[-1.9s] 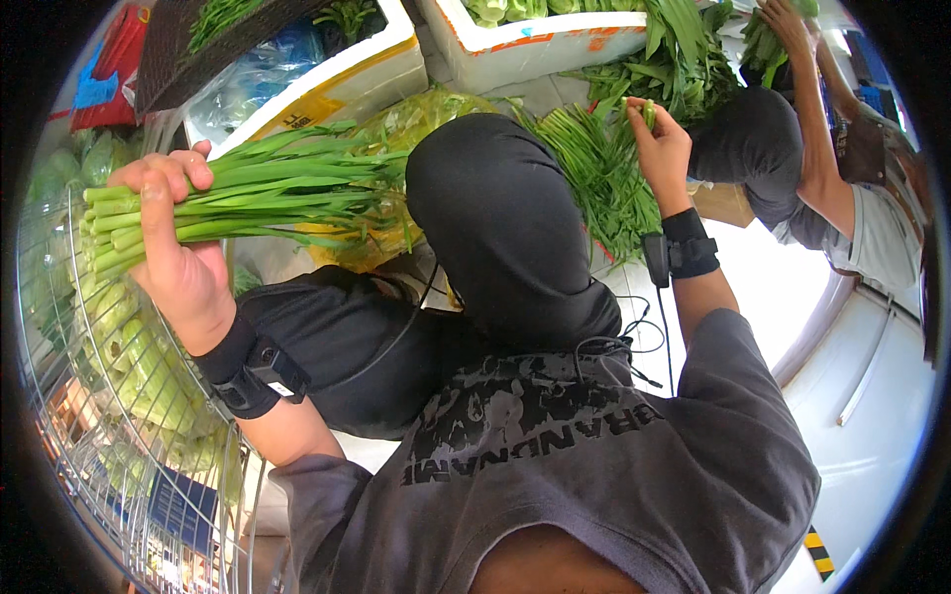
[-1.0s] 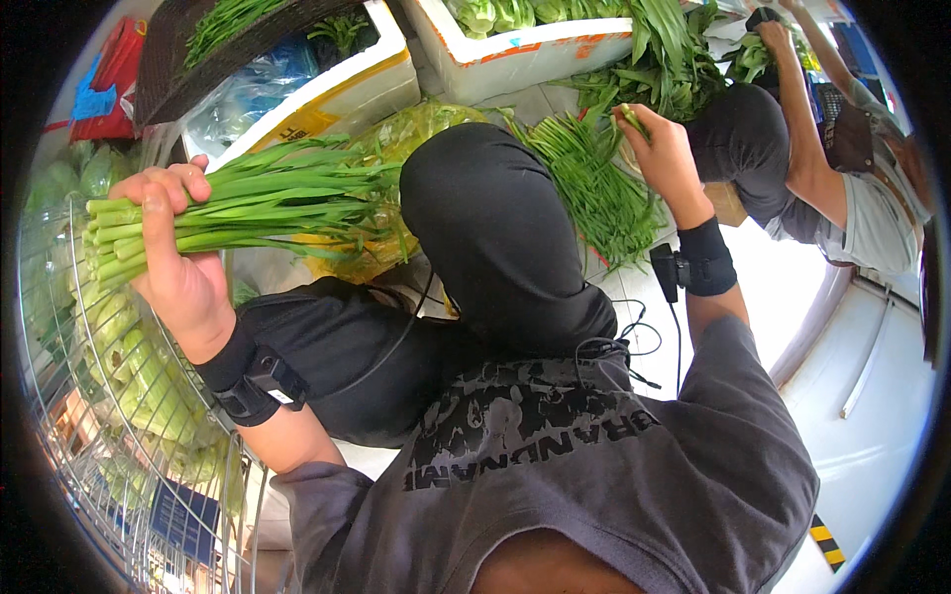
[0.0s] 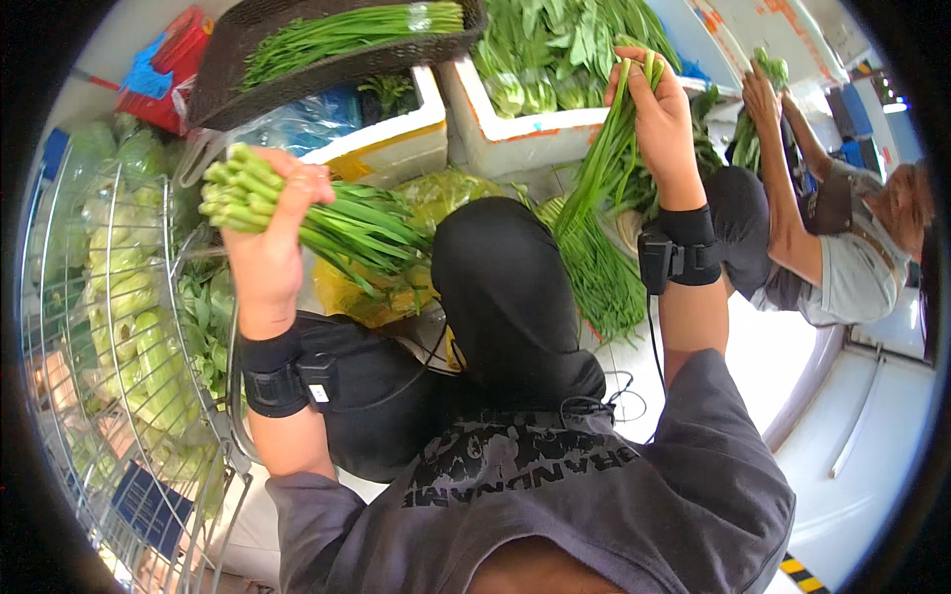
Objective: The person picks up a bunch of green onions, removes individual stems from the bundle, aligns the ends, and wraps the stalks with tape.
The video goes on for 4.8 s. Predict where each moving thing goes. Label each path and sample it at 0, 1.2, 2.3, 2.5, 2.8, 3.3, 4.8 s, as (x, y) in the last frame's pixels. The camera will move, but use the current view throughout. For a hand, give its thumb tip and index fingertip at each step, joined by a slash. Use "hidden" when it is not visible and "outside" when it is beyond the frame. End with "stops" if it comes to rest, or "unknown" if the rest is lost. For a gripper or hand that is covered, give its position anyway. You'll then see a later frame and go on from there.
large bunch of green onions: (319, 220) (308, 220) (285, 240) (288, 254) (267, 248) (326, 230) (331, 213)
few green onion stalks: (602, 156) (336, 142) (454, 71) (474, 86) (440, 121) (376, 139) (375, 185)
left hand: (304, 175)/(291, 175) (333, 177)/(318, 159) (203, 193)/(217, 173) (158, 221)/(171, 204) (198, 211)/(208, 195) (334, 185)/(328, 161) (358, 166)/(341, 150)
right hand: (630, 64)/(614, 53) (306, 138)/(287, 134) (415, 35)/(411, 20) (432, 17)/(441, 11) (378, 77)/(373, 68) (320, 183)/(326, 168) (348, 149)/(321, 134)

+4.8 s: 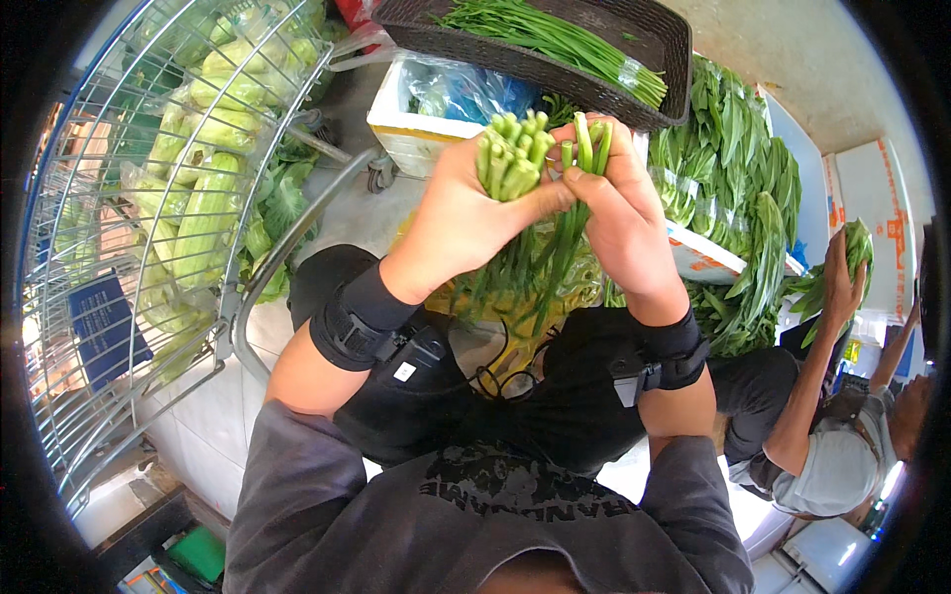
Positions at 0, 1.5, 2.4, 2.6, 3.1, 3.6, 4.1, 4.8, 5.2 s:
large bunch of green onions: (513, 208) (521, 202) (526, 207) (529, 208) (530, 211) (540, 246) (552, 262) (525, 226) (465, 163)
few green onion stalks: (572, 215) (563, 174) (566, 176) (567, 178) hidden hidden hidden hidden hidden
left hand: (568, 189)/(557, 162) (567, 172)/(555, 136) (572, 176)/(561, 145) (570, 183)/(560, 150) (572, 192)/(570, 159) (578, 220)/(584, 179) (564, 229)/(581, 195) (567, 202)/(557, 159) (401, 77)/(394, 67)
right hand: (570, 169)/(555, 137) (563, 150)/(544, 101) (569, 146)/(559, 129) (569, 144)/(566, 147) (605, 124)/(578, 142) (642, 125)/(621, 137) (603, 173)/(590, 168) (578, 141)/(568, 140) (533, 333)/(521, 355)

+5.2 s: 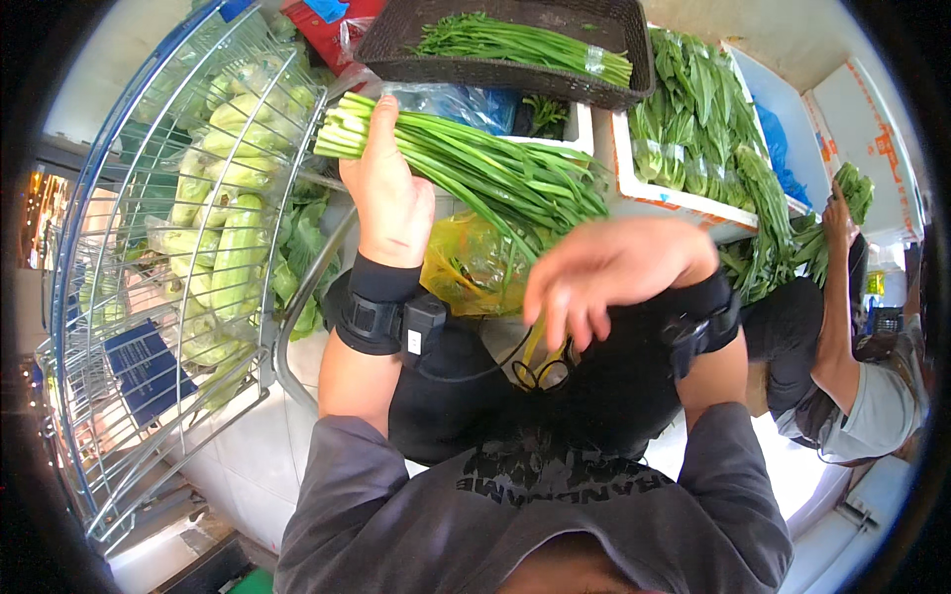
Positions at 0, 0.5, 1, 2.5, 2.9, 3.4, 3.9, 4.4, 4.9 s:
large bunch of green onions: (461, 163) (545, 153) (618, 115) (691, 56) (661, 53) (613, 53) (586, 48) (579, 55) (696, 83)
left hand: (394, 102)/(385, 95) (384, 108)/(416, 99) (437, 97)/(474, 91) (465, 100)/(521, 92) (509, 123)/(533, 109) (503, 132)/(535, 112) (501, 116)/(540, 99) (493, 120)/(531, 98) (493, 143)/(501, 112)
right hand: (540, 281)/(539, 315) (468, 173)/(444, 148) (515, 93)/(531, 81) (592, 68)/(625, 31) (567, 76)/(579, 60) (535, 77)/(549, 66) (521, 66)/(547, 41) (509, 83)/(526, 60) (679, 44)/(687, 17)

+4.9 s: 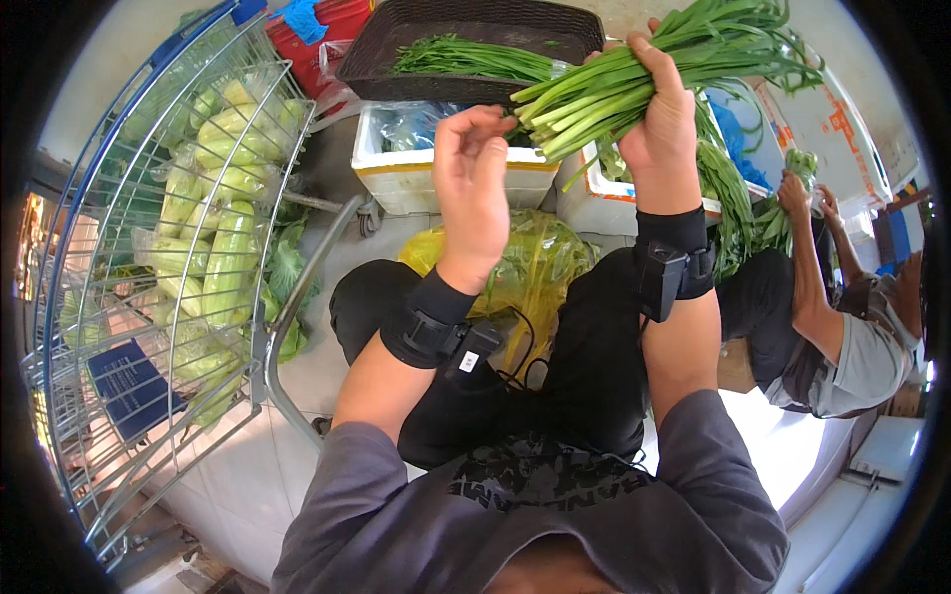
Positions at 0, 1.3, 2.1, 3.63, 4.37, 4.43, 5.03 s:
large bunch of green onions: (654, 77) (512, 175) (505, 171) (489, 187) (523, 199) (522, 200) (526, 207)
left hand: (488, 134)/(492, 109) (563, 168)/(544, 150) (542, 164)/(514, 124) (590, 207)/(593, 177) (577, 218)/(583, 175) (575, 218)/(581, 176) (571, 227)/(581, 185)
right hand: (638, 46)/(644, 24) (512, 103)/(514, 114) (482, 226)/(481, 100) (511, 152)/(538, 126) (564, 94)/(541, 109) (558, 97)/(539, 113) (533, 111)/(533, 120)

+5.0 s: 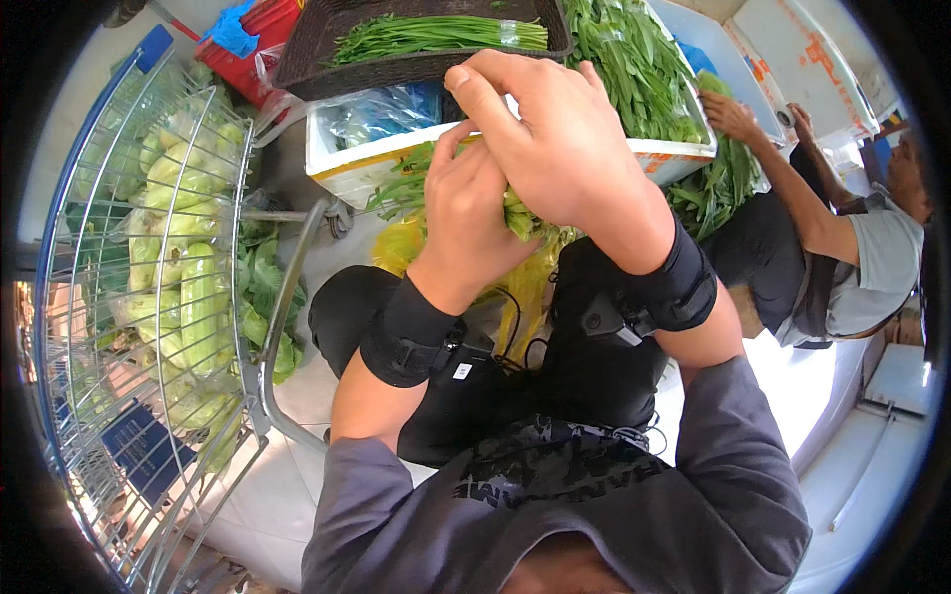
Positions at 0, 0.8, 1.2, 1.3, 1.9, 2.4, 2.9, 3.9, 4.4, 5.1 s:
large bunch of green onions: (483, 193) (520, 202) (436, 167) (434, 160) (429, 154) (430, 157) (458, 173) (489, 169) (488, 170) (481, 166)
left hand: (539, 205)/(541, 158) (550, 191)/(546, 138) (401, 100)/(382, 85) (408, 105)/(383, 87) (474, 193)/(367, 43) (487, 155)/(462, 122) (451, 156)/(422, 129) (484, 149)/(446, 134) stops
right hand: (463, 86)/(471, 94) (552, 233)/(518, 142) (469, 249)/(476, 123) (442, 237)/(458, 122) (436, 208)/(432, 160) (431, 215)/(413, 158) (715, 124)/(706, 102) (621, 239)/(628, 232) (623, 239)/(625, 231) (639, 226)/(643, 220)

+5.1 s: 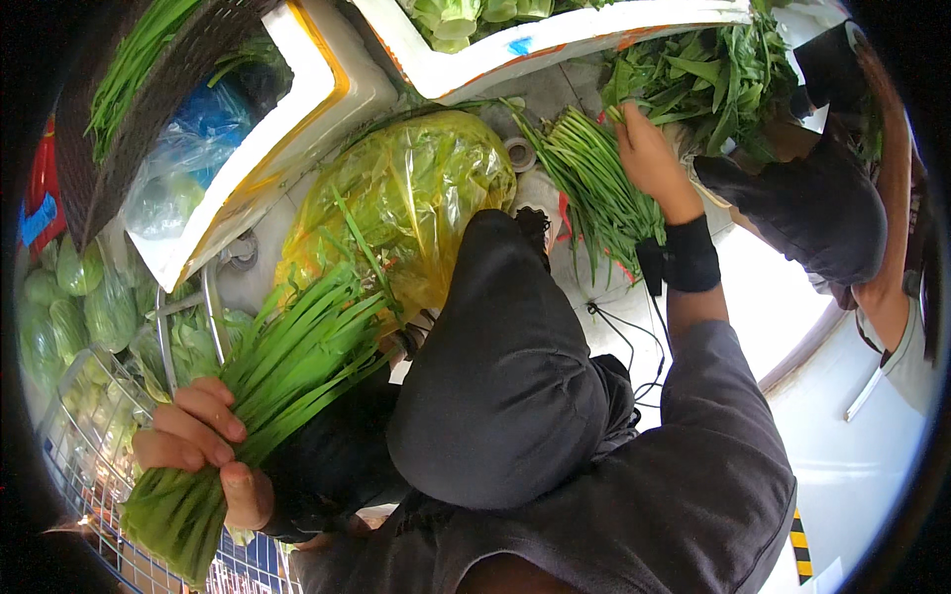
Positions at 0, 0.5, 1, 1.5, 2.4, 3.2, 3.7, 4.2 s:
large bunch of green onions: (260, 401) (262, 399) (251, 420) (240, 480) (211, 487) (208, 472) (203, 478) (202, 529)
few green onion stalks: (621, 134) (555, 163) (568, 165) (769, 228) (172, 525) (176, 489) (169, 556) (182, 557)
left hand: (242, 472)/(197, 455) (246, 470)/(200, 451) (252, 472)/(206, 456) (242, 462)/(192, 472) (207, 502)/(143, 467) (193, 482)/(128, 441) (207, 490)/(130, 450) (207, 536)/(150, 500)
right hand: (616, 128)/(623, 116) (540, 170)/(552, 156) (557, 162)/(566, 151) (810, 159)/(786, 147) (138, 516)/(144, 485) (94, 490)/(106, 443) (152, 556)/(133, 517) (207, 559)/(142, 544)

